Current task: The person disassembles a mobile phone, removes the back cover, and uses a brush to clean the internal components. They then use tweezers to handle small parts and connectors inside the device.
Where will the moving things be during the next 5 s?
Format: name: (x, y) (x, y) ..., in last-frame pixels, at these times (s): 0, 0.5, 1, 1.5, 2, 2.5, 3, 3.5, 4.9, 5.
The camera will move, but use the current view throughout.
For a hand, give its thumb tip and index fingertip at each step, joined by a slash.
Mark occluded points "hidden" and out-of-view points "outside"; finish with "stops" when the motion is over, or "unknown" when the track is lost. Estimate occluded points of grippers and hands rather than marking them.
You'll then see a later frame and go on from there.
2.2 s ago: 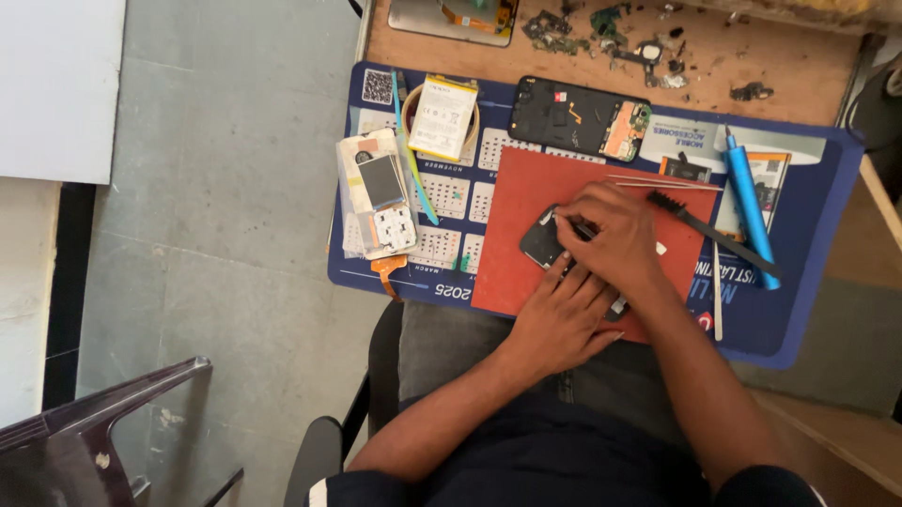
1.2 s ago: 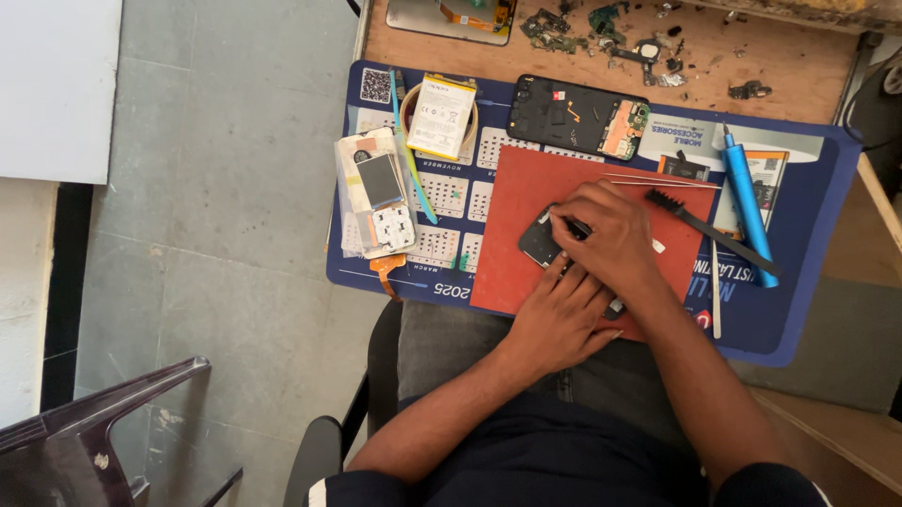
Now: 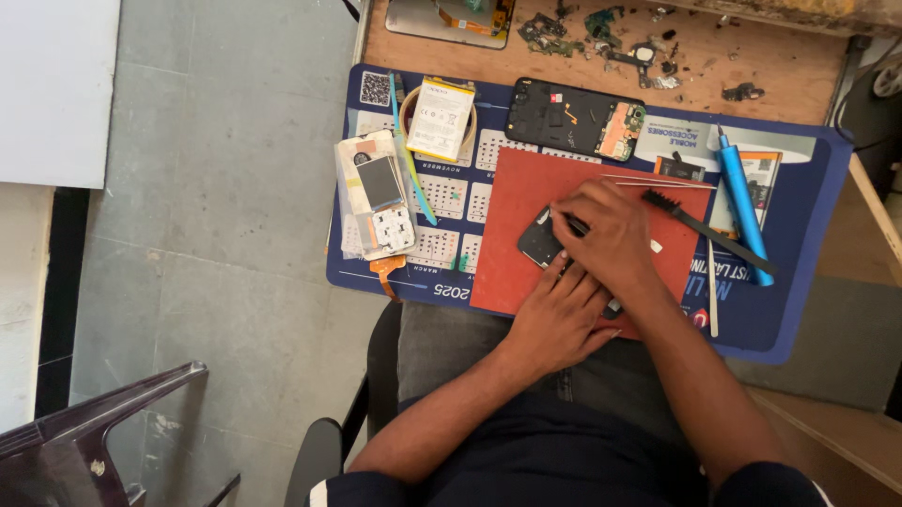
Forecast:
black perforated phone frame: (550, 244) (567, 243) (621, 282) (527, 203) (522, 205) (520, 205) (528, 208) (544, 215) (552, 228) (553, 227)
black cleaning brush: (705, 230) (705, 230) (703, 229) (690, 221) (599, 263) (546, 333) (594, 270) (580, 210) (686, 166) (719, 170)
left hand: (615, 334)/(612, 278) (611, 323)/(624, 266) (632, 329)/(644, 245) (542, 196)/(517, 181) (469, 176)/(510, 139) (445, 182)/(516, 139) (467, 185)/(533, 141) (563, 231)/(571, 157) stops
right hand: (555, 212)/(558, 207) (611, 200)/(614, 193) (747, 273)/(753, 258) (676, 254)/(686, 232) (628, 296)/(609, 255) (567, 343)/(534, 316) (599, 286)/(590, 254) (566, 220)/(554, 208) (660, 170)/(669, 156) (691, 172)/(702, 158)

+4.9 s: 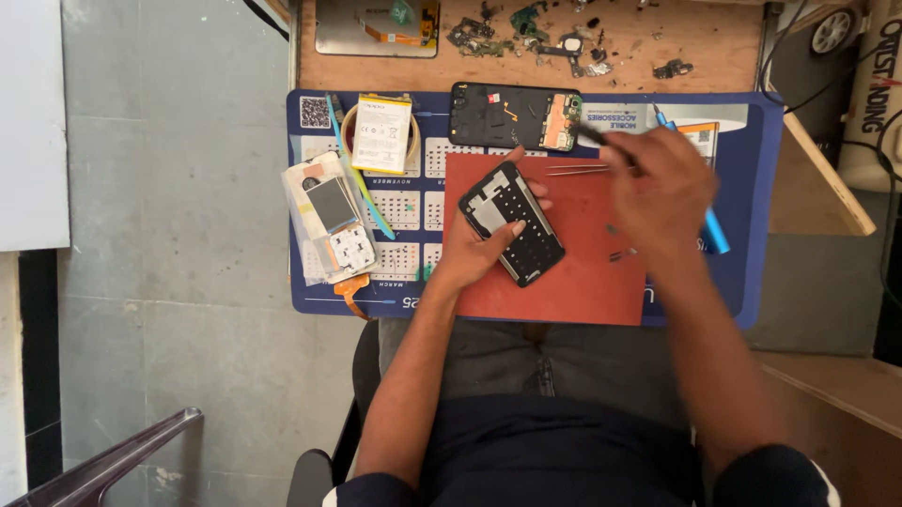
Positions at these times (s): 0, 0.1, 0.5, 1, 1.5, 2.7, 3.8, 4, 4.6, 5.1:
black perforated phone frame: (513, 224) (513, 223) (508, 237) (517, 234) (520, 233) (519, 232) (520, 233) (519, 233) (523, 234) (527, 237)
black cleaning brush: (615, 146) (649, 146) (626, 175) (634, 204) stops
metal tweezers: (589, 169) (589, 169) (589, 169) (589, 161) (548, 195) (522, 200) (529, 207) stops
left hand: (520, 227)/(515, 156) (520, 226)/(516, 154) (517, 223)/(521, 162) (524, 223)/(523, 159) (526, 225)/(524, 160) (526, 225)/(524, 159) (529, 226)/(528, 163) (527, 226)/(526, 164) (529, 229)/(529, 166) (535, 235)/(537, 169)
right hand: (608, 152)/(613, 138) (638, 150)/(646, 135) (625, 208)/(622, 191) (614, 161)/(610, 162) (579, 202)/(568, 187) (542, 207)/(529, 195) (552, 209)/(539, 198) (543, 208)/(535, 194) (552, 204)/(535, 194) (556, 203)/(540, 195)

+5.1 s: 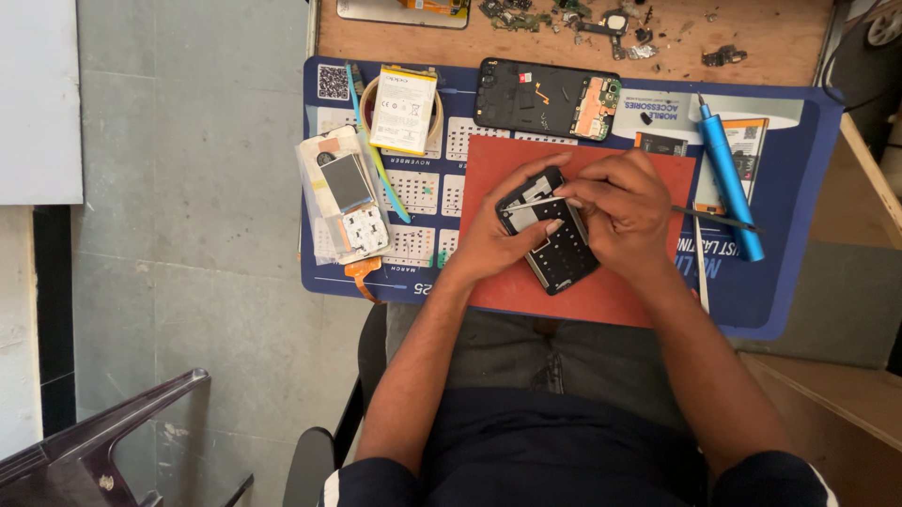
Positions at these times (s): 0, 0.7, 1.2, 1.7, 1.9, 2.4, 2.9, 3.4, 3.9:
black perforated phone frame: (547, 230) (545, 233) (551, 258) (537, 289) stops
metal tweezers: (558, 197) (672, 210) (675, 226) stops
small slotted silver strip: hidden (644, 256) (641, 257) (642, 260) (642, 261) (605, 249) (579, 233) (575, 233) (592, 240)
left hand: (555, 227)/(563, 158) (554, 226)/(551, 153) (569, 253)/(570, 205) (572, 274)/(558, 268) (571, 272)/(559, 266) (570, 270)/(557, 266) stops
right hand: (579, 195)/(564, 186) (681, 222)/(687, 217) (652, 260)/(655, 247) (648, 263)/(655, 259) (649, 264)/(657, 260) (613, 251)/(612, 238) (583, 237)/(583, 223) (579, 240)/(579, 227) (597, 239)/(593, 231)

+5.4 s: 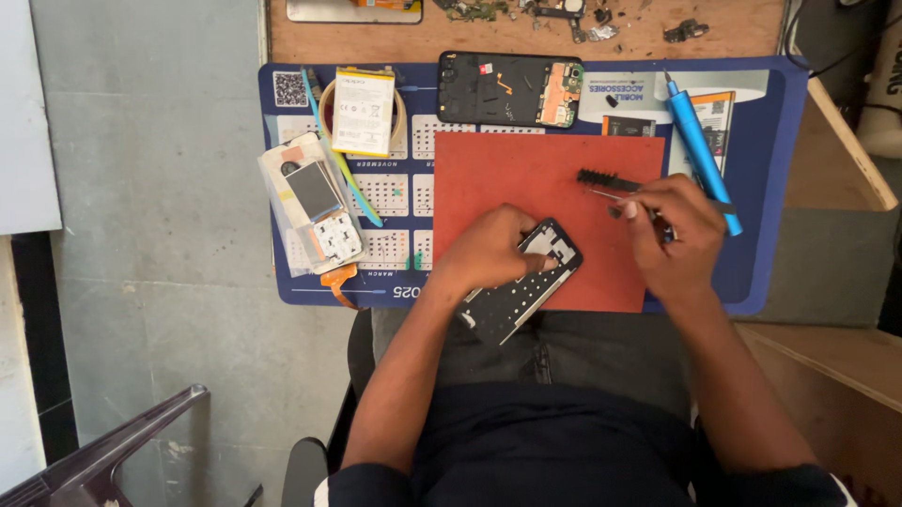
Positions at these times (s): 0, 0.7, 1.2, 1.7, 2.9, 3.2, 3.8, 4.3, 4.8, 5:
black perforated phone frame: (520, 283) (518, 284) (517, 285) (517, 284) (560, 330) (561, 331) (562, 364) (559, 330) (518, 226) (521, 224)
small slotted silver strip: (617, 208) (567, 225) (555, 226) (559, 229) (585, 212) (583, 214) (583, 212) hidden hidden hidden
left hand: (549, 266)/(540, 258) (547, 269)/(537, 259) (550, 269)/(534, 262) (547, 268)/(533, 258) (561, 317)/(535, 259) (562, 319)/(535, 261) (550, 319)/(532, 255) (542, 299)/(516, 259) (504, 205)/(500, 194) (504, 210)/(492, 174)
right hand: (626, 200)/(627, 199) (574, 231)/(574, 213) (561, 230)/(558, 216) (564, 236)/(560, 223) (588, 216)/(590, 206) (587, 217)/(586, 207) (585, 219)/(585, 189) (582, 219)/(579, 200) (571, 229)/(571, 213) (589, 230)/(577, 203)

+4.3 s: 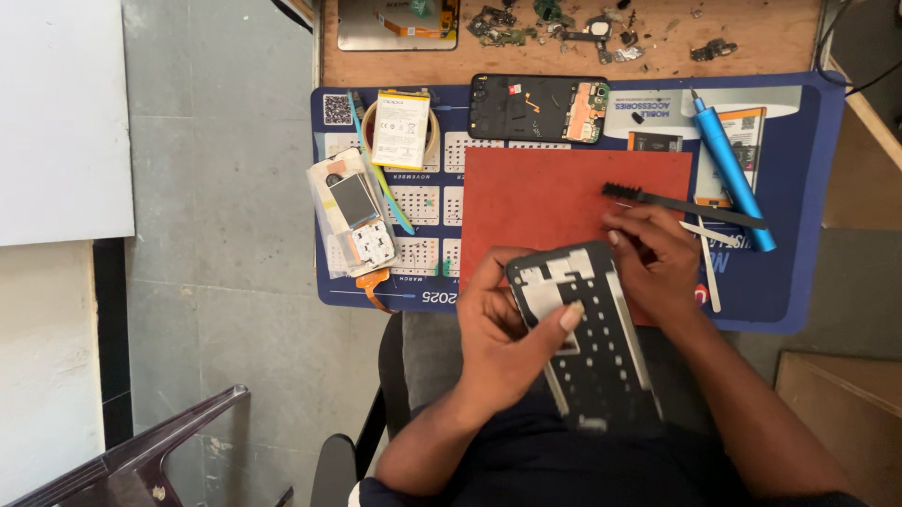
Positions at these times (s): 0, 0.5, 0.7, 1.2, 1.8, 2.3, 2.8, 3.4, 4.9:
black perforated phone frame: (584, 338) (548, 238) (550, 237) (548, 236) (539, 241) (538, 240) (546, 237) stops
black cleaning brush: (684, 206) (684, 206) (684, 206) (661, 201) (546, 212) (542, 220) (644, 135) (606, 263) (620, 265)
left hand: (567, 307)/(543, 268) (534, 218)/(531, 208) (534, 223)/(524, 188) (536, 222)/(522, 172) (535, 223)/(523, 177) (531, 224)/(519, 182) (534, 225)/(528, 195) (530, 225)/(519, 187) (541, 232)/(534, 191)
right hand: (613, 233)/(609, 214) (601, 243)/(601, 227) (620, 244)/(607, 218) (658, 198)/(671, 191) (569, 201)/(541, 213) (564, 214)/(533, 219) (636, 145)/(638, 130) (615, 273)/(612, 252) (637, 296)/(623, 264)

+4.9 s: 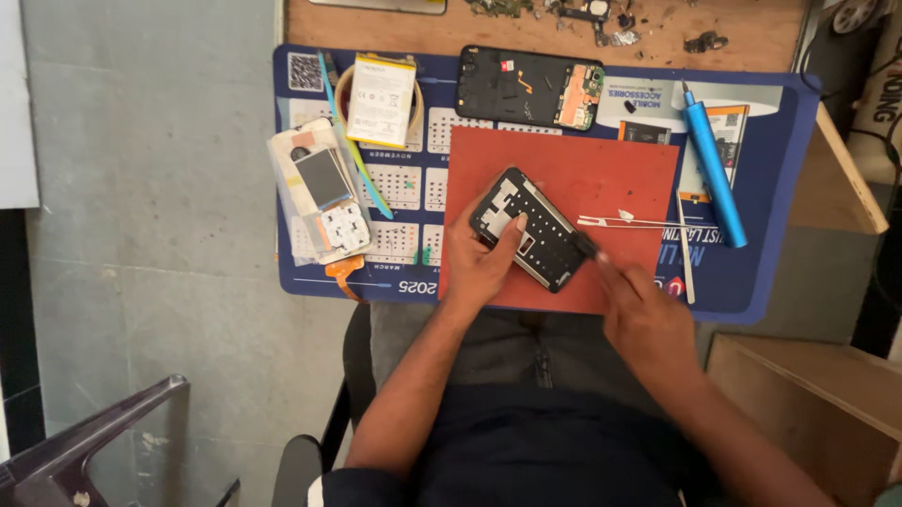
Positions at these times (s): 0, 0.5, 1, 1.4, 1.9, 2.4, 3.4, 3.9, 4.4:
black cleaning brush: (598, 255) (606, 281) (535, 325) (549, 294) (527, 276) (561, 244) (563, 316) (552, 269) (667, 189)
left hand: (521, 219)/(514, 177) (524, 216)/(517, 172) (524, 218)/(514, 169) (525, 217)/(515, 169) (502, 204)/(516, 172) (500, 201)/(519, 171) (504, 194)/(524, 187) (501, 194)/(521, 183) (494, 193)/(520, 181)
right hand: (610, 286)/(598, 254) (604, 299)/(596, 280) (558, 332)/(542, 319) (562, 305)/(548, 286) (552, 288)/(538, 262) (561, 269)/(548, 245) (587, 340)/(570, 310) (568, 299)/(551, 270) (674, 236)/(661, 197)

